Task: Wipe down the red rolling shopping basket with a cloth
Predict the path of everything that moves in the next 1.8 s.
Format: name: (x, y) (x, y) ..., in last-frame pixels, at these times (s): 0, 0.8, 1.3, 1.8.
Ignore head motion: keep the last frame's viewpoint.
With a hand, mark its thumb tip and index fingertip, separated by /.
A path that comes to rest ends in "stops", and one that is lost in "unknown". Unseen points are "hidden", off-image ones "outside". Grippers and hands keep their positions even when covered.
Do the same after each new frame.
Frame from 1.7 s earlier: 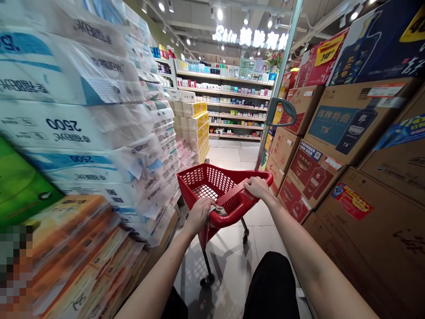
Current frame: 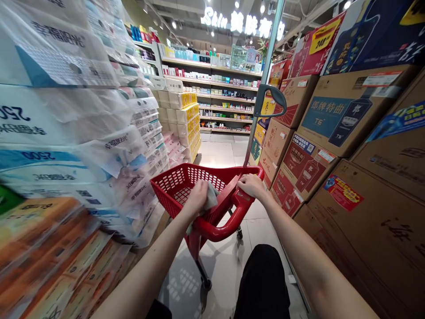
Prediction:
red rolling shopping basket: (203, 200) (201, 200) (200, 195) (204, 191)
light grey cloth: (210, 196) (212, 203) (219, 210) (224, 202)
left hand: (209, 180)/(210, 186) (208, 180)/(208, 180) (220, 211)/(215, 207) (227, 193)/(224, 197)

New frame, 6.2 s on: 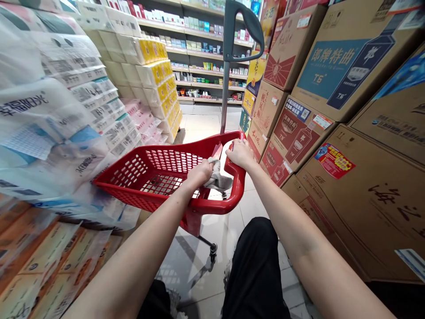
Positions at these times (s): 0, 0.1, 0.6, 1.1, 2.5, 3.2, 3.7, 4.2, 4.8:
light grey cloth: (217, 179) (218, 174) (217, 161) (219, 151) (216, 174) (183, 187) (196, 205) (172, 206) (163, 205)
left hand: (213, 163)/(209, 166) (213, 159)/(209, 163) (215, 163)/(211, 155) (220, 149)/(214, 149) (218, 168)/(217, 160) (178, 191)/(181, 173) (193, 205)/(196, 202) (171, 205)/(175, 195) (166, 204)/(171, 196)

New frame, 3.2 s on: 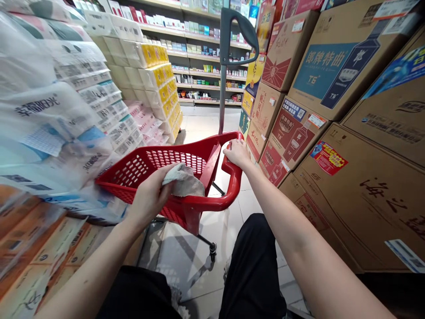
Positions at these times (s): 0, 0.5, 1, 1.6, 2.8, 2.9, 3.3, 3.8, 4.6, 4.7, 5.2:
light grey cloth: (183, 181) (195, 197) (173, 200) (165, 199) (180, 191) (185, 193) (197, 195) (176, 193) (194, 193) (193, 192) (178, 191)
left hand: (178, 183)/(181, 167) (192, 197)/(195, 195) (172, 199)/(176, 190) (167, 198)/(172, 191) (180, 190)/(181, 185) (185, 190)/(186, 184) (198, 191)/(201, 183) (177, 189)/(179, 185) (195, 192)/(198, 179) (195, 191)/(198, 181) (181, 189)/(184, 184)
right hand: (227, 149)/(229, 146) (227, 150)/(229, 144) (227, 148)/(229, 143) (228, 149)/(230, 142) (228, 153)/(236, 137) stops

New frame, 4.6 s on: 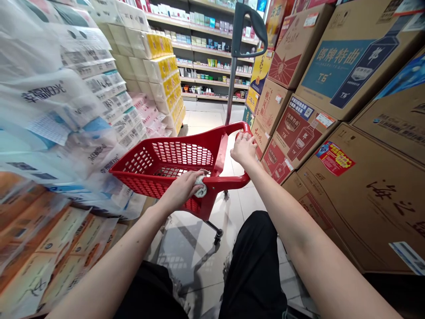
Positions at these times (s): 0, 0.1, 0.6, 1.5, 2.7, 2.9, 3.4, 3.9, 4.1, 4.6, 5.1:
red rolling shopping basket: (181, 167) (181, 167) (180, 167) (181, 168) (193, 171) stops
light grey cloth: (200, 187) (199, 186) (184, 185) (190, 187) (182, 191) (169, 194) (195, 190) (154, 198) (158, 199) (202, 188) (183, 195)
left hand: (201, 186)/(204, 173) (201, 186)/(204, 176) (186, 183)/(189, 178) (190, 183)/(192, 178) (182, 189)/(181, 184) (170, 191)/(168, 186) (196, 185)/(191, 184) (155, 196)/(152, 193) (160, 196)/(158, 191) (203, 185)/(200, 184) (183, 191)/(179, 191)
right hand: (235, 148)/(242, 133) (234, 148)/(242, 133) (235, 148)/(242, 132) (236, 148)/(243, 132) (226, 163)/(231, 169) (223, 165)/(229, 170) (226, 166)/(232, 170) (229, 162)/(234, 166) stops

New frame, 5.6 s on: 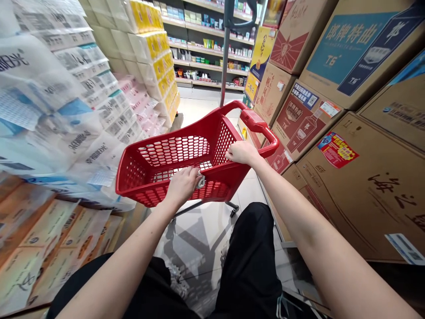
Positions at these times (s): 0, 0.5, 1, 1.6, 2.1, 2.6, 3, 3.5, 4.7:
red rolling shopping basket: (190, 159) (188, 160) (186, 159) (181, 158) (184, 157) (185, 159) (186, 161) (198, 159) (206, 161)
light grey cloth: (200, 181) (175, 187) (206, 176) (218, 171) (217, 168) (166, 182) (170, 184) (182, 187) (197, 188)
left hand: (201, 177)/(197, 174) (177, 183)/(173, 179) (209, 176)/(204, 170) (215, 171)/(217, 161) (215, 169)/(212, 168) (168, 182)/(165, 178) (170, 183)/(165, 180) (177, 190)/(177, 184) (195, 178)/(194, 187)
right hand: (228, 152)/(234, 156) (226, 152)/(230, 155) (224, 152)/(229, 155) (221, 151)/(226, 154) (221, 151)/(226, 154) (221, 151)/(226, 155) (210, 158)/(216, 162) (212, 161)/(220, 165) (224, 160)/(230, 164)

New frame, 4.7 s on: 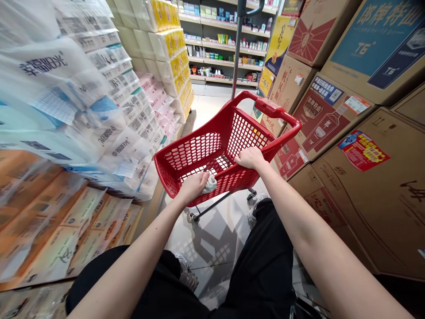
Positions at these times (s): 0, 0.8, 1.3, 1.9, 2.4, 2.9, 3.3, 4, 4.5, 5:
red rolling shopping basket: (219, 157) (222, 157) (222, 158) (222, 158) (222, 159) (218, 158) (213, 159) (210, 158) (207, 159) (206, 160)
light grey cloth: (210, 183) (218, 183) (217, 185) (216, 186) (217, 186) (207, 184) (203, 190) (196, 203) (184, 214) (200, 215)
left hand: (209, 173)/(207, 182) (218, 177)/(213, 184) (219, 185)/(217, 183) (217, 185)/(219, 177) (218, 187)/(217, 185) (211, 181)/(209, 179) (203, 189)/(205, 179) (195, 202)/(191, 201) (179, 213)/(186, 206) (197, 212)/(198, 208)
right hand: (237, 157)/(243, 161) (241, 158)/(247, 162) (241, 158)/(246, 162) (240, 159)/(246, 162) (240, 159)/(246, 162) (232, 159)/(237, 162) (232, 157)/(238, 161) (207, 169)/(218, 175) (207, 170)/(216, 175) (215, 170)/(218, 162)

